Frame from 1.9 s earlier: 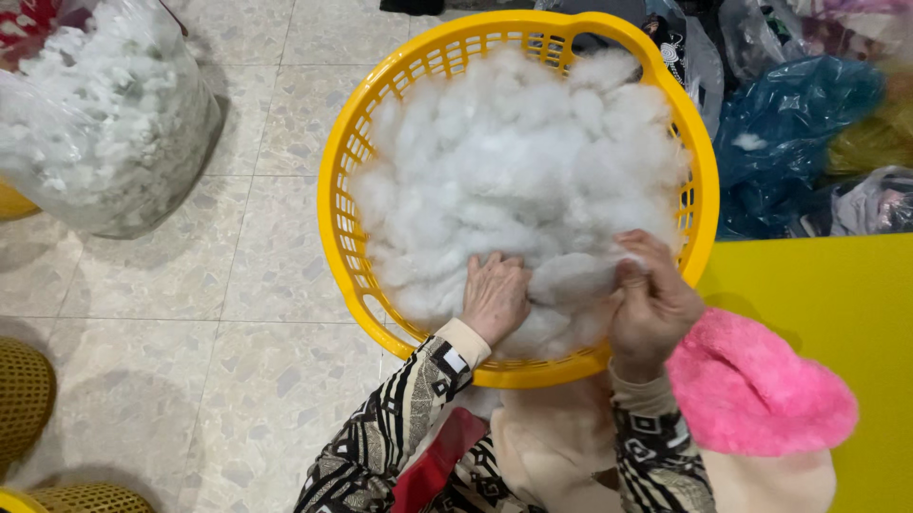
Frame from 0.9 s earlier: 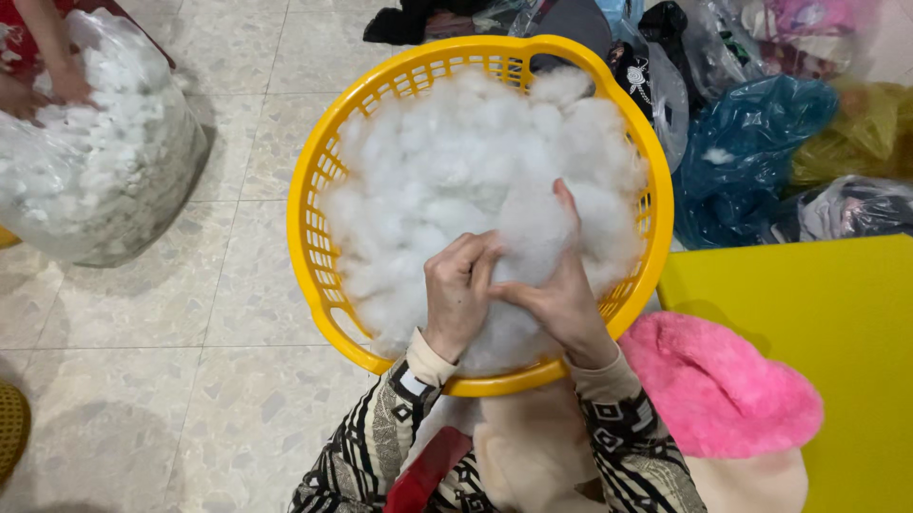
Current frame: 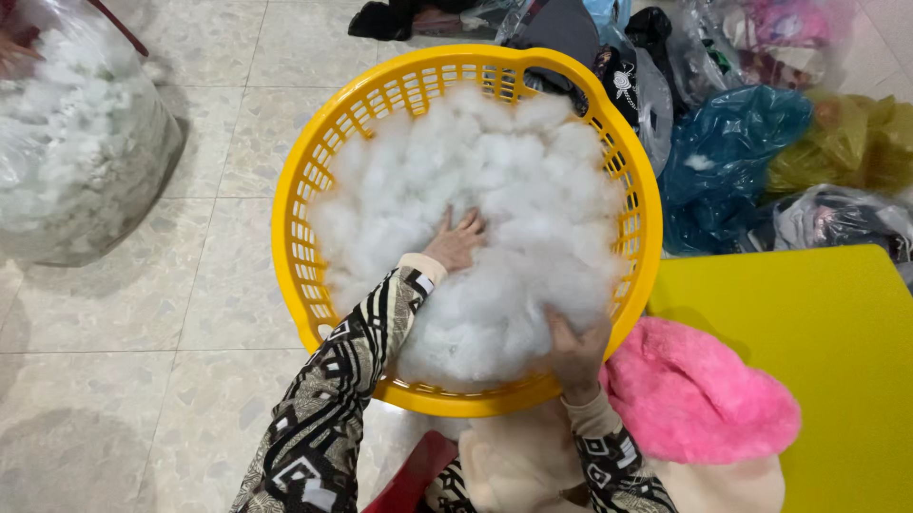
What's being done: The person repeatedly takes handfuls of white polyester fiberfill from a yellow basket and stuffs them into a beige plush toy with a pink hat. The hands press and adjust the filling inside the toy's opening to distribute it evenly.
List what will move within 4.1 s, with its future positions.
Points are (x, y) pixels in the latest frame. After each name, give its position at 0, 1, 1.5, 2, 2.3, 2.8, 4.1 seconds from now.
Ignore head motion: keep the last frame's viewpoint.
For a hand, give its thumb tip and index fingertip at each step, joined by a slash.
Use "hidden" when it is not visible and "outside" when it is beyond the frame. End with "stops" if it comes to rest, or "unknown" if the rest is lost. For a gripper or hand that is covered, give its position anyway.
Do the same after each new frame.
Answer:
left hand: (477, 271)/(491, 243) (487, 259)/(494, 250) (399, 255)/(415, 249) (454, 257)/(447, 235) (462, 246)/(454, 247) (465, 102)/(479, 101) (528, 281)/(521, 277)
right hand: (555, 306)/(561, 276) (547, 232)/(545, 222) (503, 280)/(500, 253) (538, 231)/(556, 183) (498, 287)/(494, 274) (581, 292)/(578, 280) (633, 200)/(618, 199)

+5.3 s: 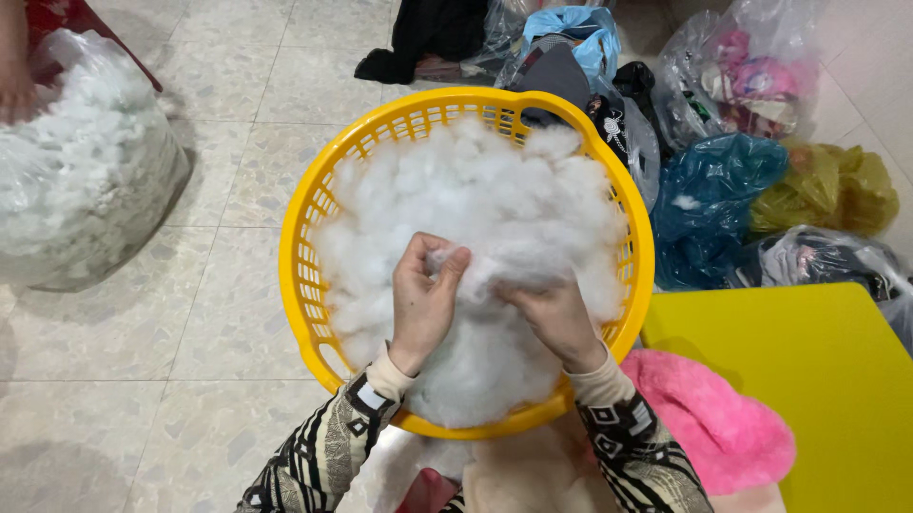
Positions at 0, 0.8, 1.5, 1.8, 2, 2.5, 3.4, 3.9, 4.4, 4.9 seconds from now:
white polyester fiberfill: (468, 265) (481, 273) (480, 270) (470, 279) (467, 275) (465, 246) (485, 253) (498, 259) (486, 263) (489, 254)
left hand: (462, 250)/(446, 243) (468, 252)/(472, 240) (407, 182)/(417, 165) (483, 249)/(485, 205) (478, 250)/(478, 231) (434, 347)/(463, 308) (491, 410)/(530, 334) (473, 308)/(485, 291) (453, 355)/(458, 333) (377, 345)/(379, 327)
right hand: (499, 285)/(508, 243) (625, 266)/(619, 246) (673, 227)/(683, 209) (518, 260)/(525, 205) (497, 265)/(491, 231) (515, 240)/(536, 166) (539, 265)/(547, 242) (515, 297)/(504, 247) (497, 260)/(482, 239) (530, 236)/(514, 184)

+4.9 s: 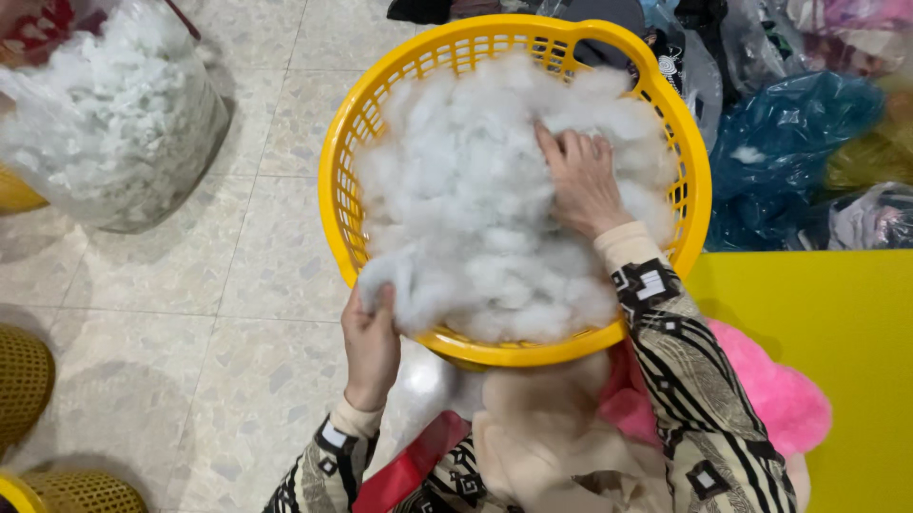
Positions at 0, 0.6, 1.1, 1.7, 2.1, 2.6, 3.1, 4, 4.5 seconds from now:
left hand: (387, 285)/(391, 268) (440, 274)/(441, 259) (353, 214)/(354, 208) (422, 301)/(430, 288) (317, 207)/(318, 194) (445, 269)/(424, 206) (388, 266)/(391, 241) (508, 257)/(442, 123) (493, 293)/(498, 252)
right hand: (554, 183)/(540, 125) (477, 293)/(459, 247) (555, 309)/(545, 286) (486, 338)/(477, 312) (532, 322)/(516, 306) (522, 280)/(529, 258) (582, 300)/(611, 273) (560, 203)/(552, 166) (670, 214)/(631, 195)

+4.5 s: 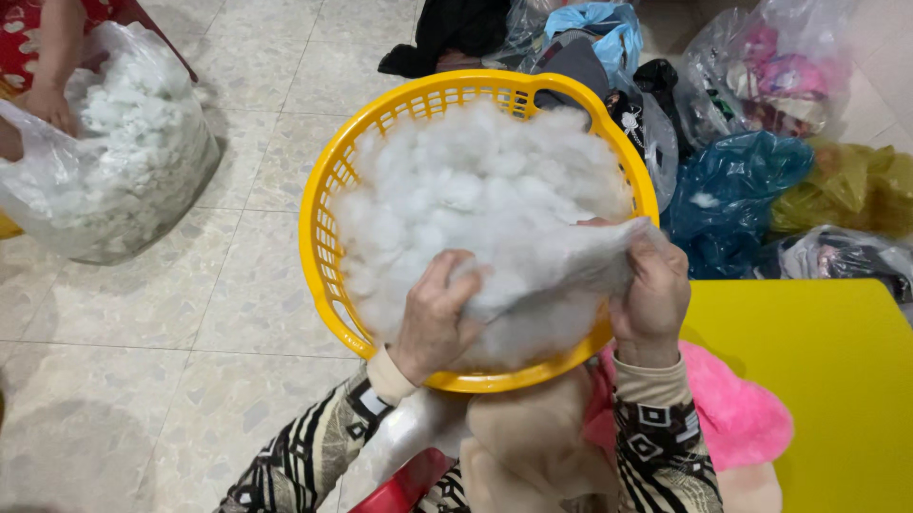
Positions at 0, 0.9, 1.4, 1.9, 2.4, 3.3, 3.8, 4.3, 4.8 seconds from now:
left hand: (481, 312)/(485, 273) (481, 378)/(490, 305) (462, 211)/(477, 196) (456, 273)/(459, 226) (543, 271)/(525, 174) (410, 226)/(408, 213) (449, 242)/(454, 240) (377, 188)/(392, 186) (339, 157)/(353, 132)
right hand: (632, 238)/(599, 223) (633, 173)/(609, 154) (509, 263)/(513, 245) (625, 220)/(606, 195) (594, 231)/(547, 191) (542, 274)/(516, 221) (495, 277)/(490, 205) (546, 264)/(526, 230) (550, 279)/(597, 210)

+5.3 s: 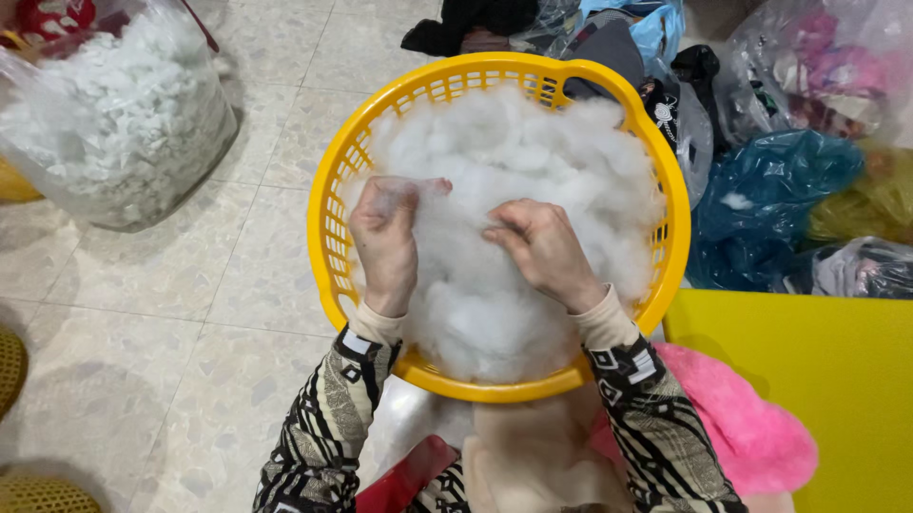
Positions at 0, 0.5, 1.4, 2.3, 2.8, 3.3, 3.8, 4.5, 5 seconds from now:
white polyester fiberfill: (496, 231) (499, 247) (494, 236) (511, 246) (495, 244) (490, 248) (491, 234) (507, 244) (490, 235)
left hand: (412, 186)/(415, 192) (471, 265)/(451, 223) (562, 192)/(564, 121) (501, 201)/(507, 165) (537, 247)/(531, 210) (431, 202)/(423, 175) (491, 221)/(481, 216) (469, 216)/(460, 194) (532, 262)/(533, 233)
right hand: (488, 235)/(492, 227) (483, 211)/(479, 207) (551, 254)/(565, 189) (542, 234)/(542, 197) (565, 198)/(578, 159) (549, 223)/(555, 192) (515, 250)/(535, 184) (689, 241)/(663, 214) (536, 260)/(546, 236)

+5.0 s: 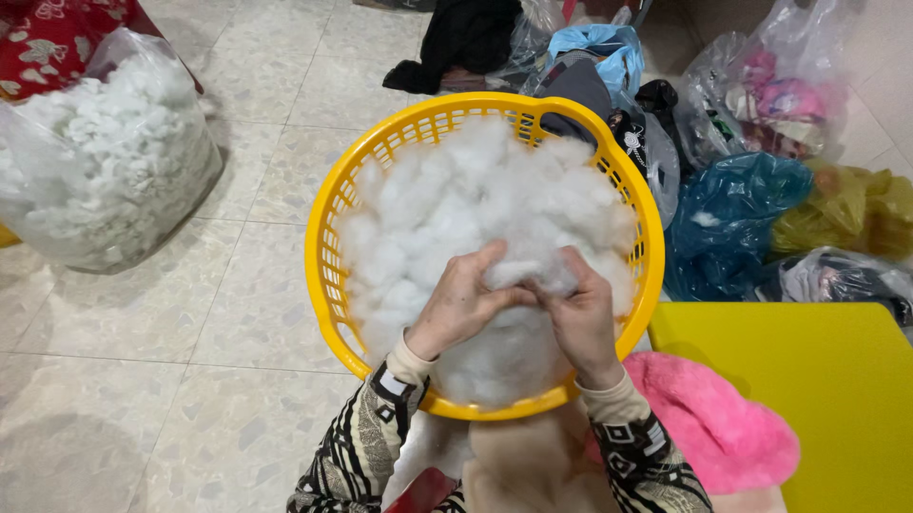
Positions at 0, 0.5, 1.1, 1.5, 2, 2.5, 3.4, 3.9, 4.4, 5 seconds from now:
white polyester fiberfill: (488, 256) (482, 247) (468, 248) (481, 252) (488, 257) (479, 246) (494, 239) (480, 256) (474, 261) (499, 264)
left hand: (529, 282)/(529, 254) (462, 274)/(453, 247) (451, 255)/(428, 242) (445, 263)/(443, 279) (440, 228)/(420, 185) (476, 217)/(480, 217) (521, 313)/(549, 288) (368, 273)/(371, 247) (439, 250)/(424, 241) (432, 194)/(448, 183)
right hand: (532, 280)/(541, 257) (609, 196)/(617, 168) (561, 226)/(563, 184) (520, 268)/(512, 249) (556, 249)/(572, 207) (534, 273)/(537, 277) (657, 220)/(649, 220) (596, 210)/(597, 201) (562, 239)/(569, 189) (610, 301)/(605, 276)

